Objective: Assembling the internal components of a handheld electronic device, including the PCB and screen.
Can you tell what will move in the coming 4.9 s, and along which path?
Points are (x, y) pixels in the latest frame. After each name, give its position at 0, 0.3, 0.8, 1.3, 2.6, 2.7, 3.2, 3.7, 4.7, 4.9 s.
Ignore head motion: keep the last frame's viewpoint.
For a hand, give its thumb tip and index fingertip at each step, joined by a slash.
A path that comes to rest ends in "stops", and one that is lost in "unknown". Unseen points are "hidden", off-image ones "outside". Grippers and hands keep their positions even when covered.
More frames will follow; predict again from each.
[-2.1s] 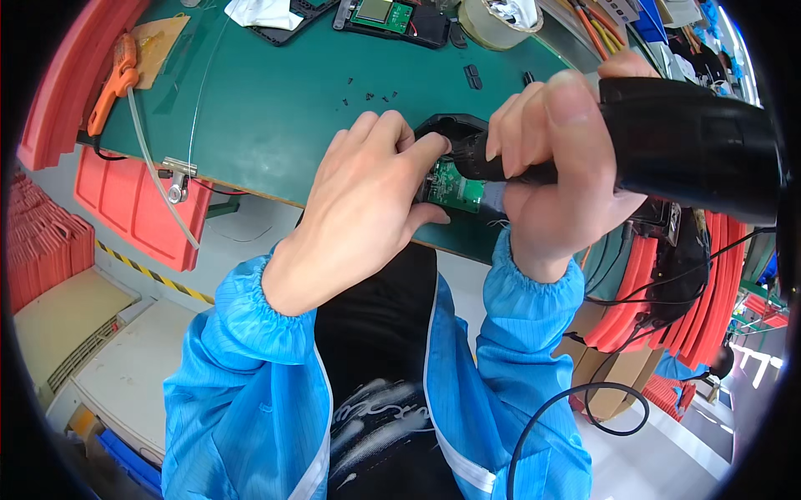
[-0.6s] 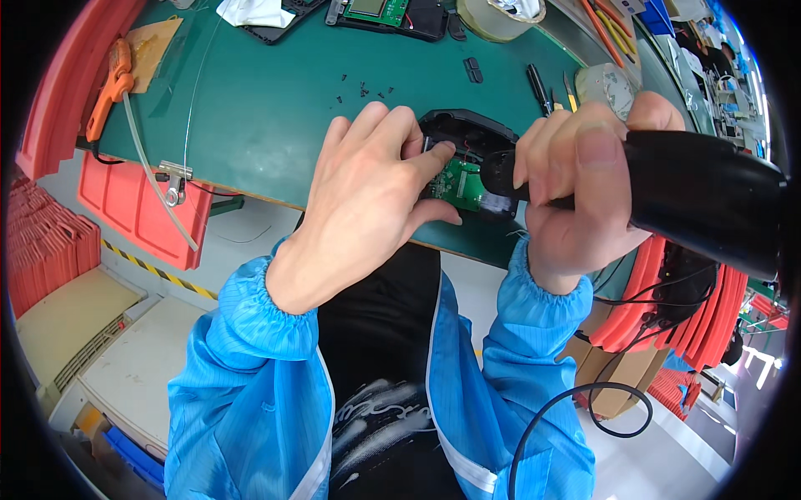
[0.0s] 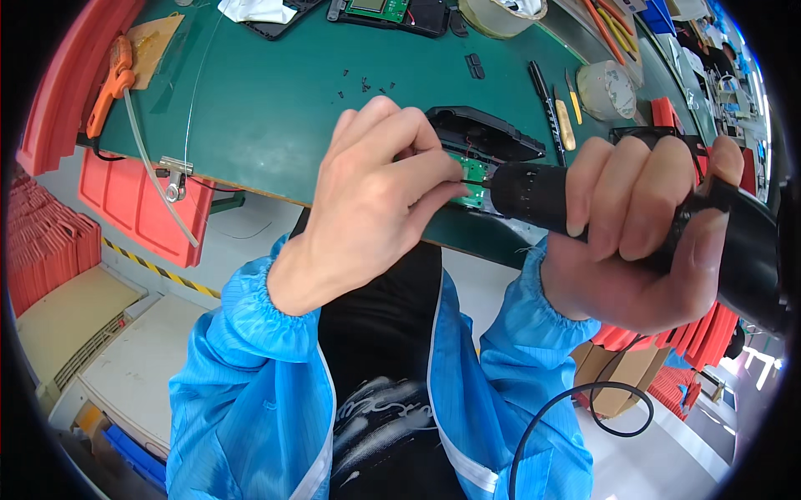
black electric screwdriver: (651, 225) (654, 235) (649, 234) (646, 232) (651, 178) (650, 180) (649, 177) (653, 176) (647, 245) (652, 252)
small black screw: (459, 181) (380, 100) (383, 90) stops
left hand: (447, 193)/(453, 162) (363, 114)/(367, 91) (438, 212)/(446, 144) (438, 209)/(448, 147) (445, 212)/(445, 141) (445, 213)/(445, 142) unknown
right hand: (717, 249)/(724, 144) (660, 240)/(678, 133) (631, 218)/(654, 157) (603, 184)/(632, 161) (655, 147)/(663, 91) (655, 149)/(662, 94) (647, 147)/(657, 87) (629, 122)/(643, 85) (701, 289)/(723, 173) (664, 270)/(689, 162)

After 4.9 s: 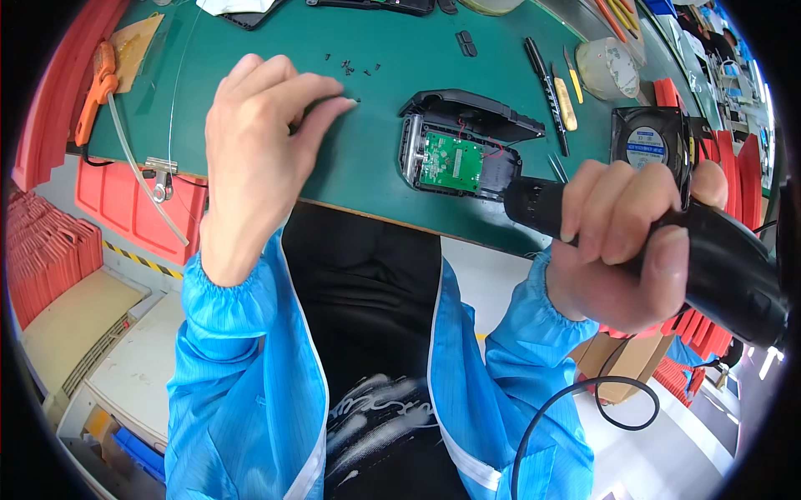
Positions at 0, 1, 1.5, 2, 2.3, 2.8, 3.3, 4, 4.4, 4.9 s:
black electric screwdriver: (663, 244) (653, 240) (652, 252) (702, 110) (585, 20) hidden hidden hidden hidden hidden
green circuit board: (452, 162) (452, 162) (452, 162) (452, 162) (452, 162) (452, 162) (452, 162) (463, 159) (468, 159) (483, 116)
left hand: (337, 105)/(328, 84) (433, 196)/(441, 128) (450, 209)/(461, 162) (310, 105)/(316, 81) (377, 207)/(379, 175) (411, 243)/(436, 195) (411, 238)/(434, 192) (412, 242)/(431, 190) (419, 237)/(438, 188) (400, 127)/(406, 86)
right hand: (676, 265)/(703, 142) (647, 213)/(666, 158) (700, 276)/(720, 157) (720, 69)/(700, 70) outside (502, 205)/(497, 174) (502, 211)/(494, 171) (504, 224)/(492, 173) (505, 208)/(499, 170) (513, 141)/(517, 125)

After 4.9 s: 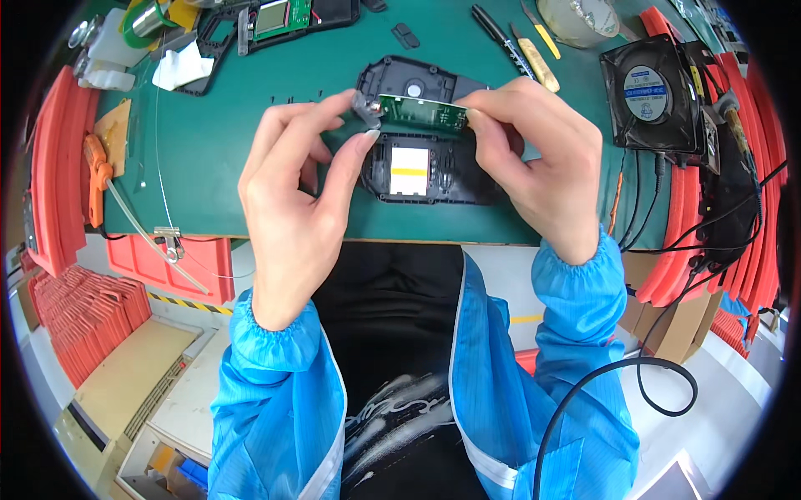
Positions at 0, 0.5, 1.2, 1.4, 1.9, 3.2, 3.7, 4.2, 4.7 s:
green circuit board: (423, 114) (430, 109) (436, 110) (433, 112) (422, 110) (418, 107) (424, 118) (423, 119) (404, 95)
left hand: (358, 145)/(348, 103) (370, 113)/(376, 102) (386, 128)/(384, 90) (393, 143)/(385, 97) (388, 134)/(367, 71) (385, 133)/(361, 59) (390, 141)/(374, 67) (387, 141)/(372, 69) (369, 127)/(349, 64)
right hand: (480, 126)/(474, 108) (484, 100)/(474, 102) (490, 95)/(475, 105) (486, 98)/(473, 108) (444, 127)/(447, 84) (470, 122)/(477, 61) (451, 106)/(458, 87) (450, 110)/(457, 91) (487, 150)/(503, 128)

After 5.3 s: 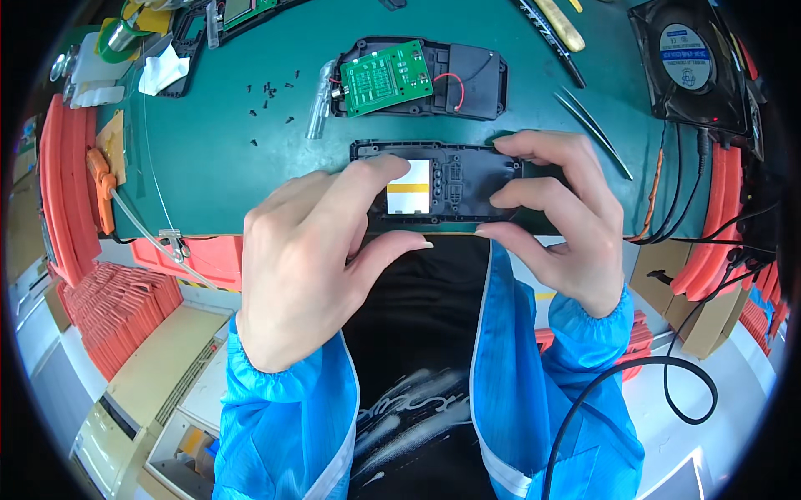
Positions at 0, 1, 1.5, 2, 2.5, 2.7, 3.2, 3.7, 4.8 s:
black front housing with window: (441, 182) (436, 170) (444, 195) (441, 198) (456, 226) (489, 244) (572, 199) (555, 192) (447, 248)
white backlight panel: (409, 186) (414, 200) (483, 226) (549, 173) (541, 154) stops
glass LCD screen: hidden hidden (419, 195) (419, 195) (430, 227) (462, 244) hidden hidden (555, 150)
left hand: (412, 242)/(396, 172) (420, 235)/(408, 187) (404, 254)/(380, 144) (402, 249)/(384, 148) (414, 280)/(391, 181) (439, 298)/(419, 192) (440, 274)/(423, 162) (413, 249)/(407, 183) (441, 400)/(345, 141)
right hand: (503, 231)/(517, 199) (455, 214)/(462, 175) (505, 247)/(535, 231) (568, 191)/(588, 190) (509, 258)/(524, 224) (530, 274)/(524, 242) (586, 233)/(609, 215) (598, 204)/(588, 208) (502, 278)/(505, 251)

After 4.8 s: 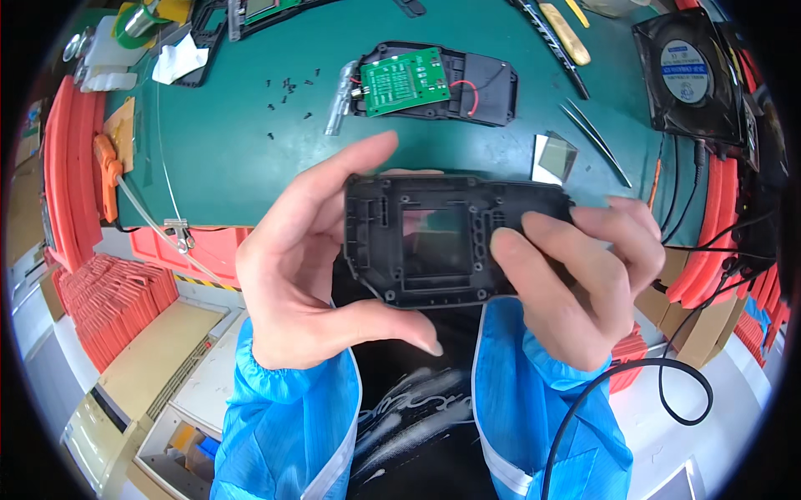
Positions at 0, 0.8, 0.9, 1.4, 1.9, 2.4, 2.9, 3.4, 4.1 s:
black front housing with window: (457, 240) (471, 274) (466, 269) (469, 257) (455, 208) (437, 193) (431, 202) (444, 195) (438, 199)
metal tweezers: (598, 142) (598, 142) (598, 142) (598, 142) (598, 142) (607, 138) (652, 203) (556, 279) (531, 282)
left hand: (452, 384)/(360, 139) (447, 405)/(354, 190) (462, 396)/(344, 180) (471, 354)/(337, 166) (453, 279)/(364, 135) (435, 260)/(325, 123) (444, 280)/(305, 127) (442, 272)/(317, 132) (434, 274)/(318, 138)
right hand: (506, 272)/(509, 246) (501, 290)/(516, 289) (509, 285)/(516, 289) (514, 280)/(515, 277) (506, 258)/(503, 215) (635, 179)/(641, 175) (638, 199)/(647, 190) (535, 327)/(561, 254) (489, 292)/(523, 248)

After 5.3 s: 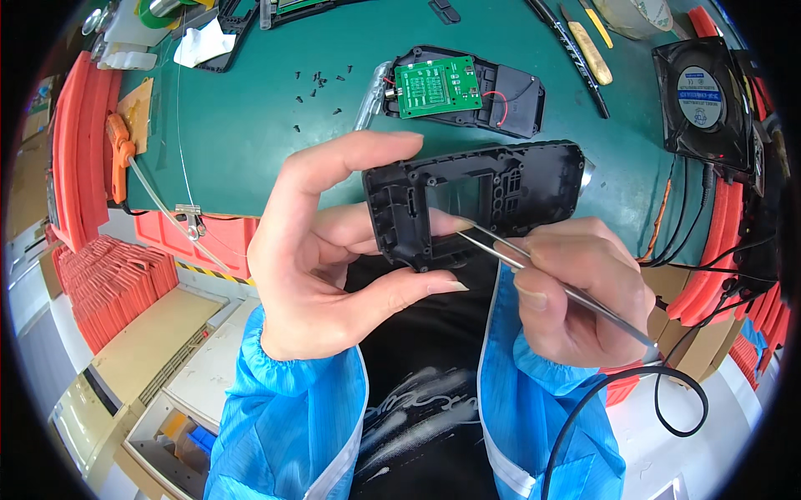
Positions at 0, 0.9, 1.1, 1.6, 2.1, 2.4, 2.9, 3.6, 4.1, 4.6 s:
black front housing with window: (476, 200) (453, 188) (457, 203) (463, 252) (450, 262) (457, 250) (439, 220) (465, 216) (465, 218) (447, 228)
metal tweezers: (559, 285) (641, 186) (638, 190) (643, 200) (641, 202) (644, 198) (634, 199) stops
left hand: (464, 279)/(359, 136) (431, 257)/(370, 127) (457, 274)/(357, 135) (473, 365)/(312, 158) (450, 371)/(303, 168) (455, 365)/(325, 153) (435, 277)/(402, 155) (377, 186)/(418, 148) (408, 217)/(421, 147) (356, 180)/(407, 166)
right hand: (520, 280)/(552, 248) (642, 196)/(645, 175) (640, 193)/(642, 172) (639, 191)/(643, 173) (638, 193)/(642, 173) (640, 193)/(644, 170) (488, 269)/(503, 224) (503, 258)/(482, 246) (485, 272)/(483, 245) (473, 282)/(471, 249)

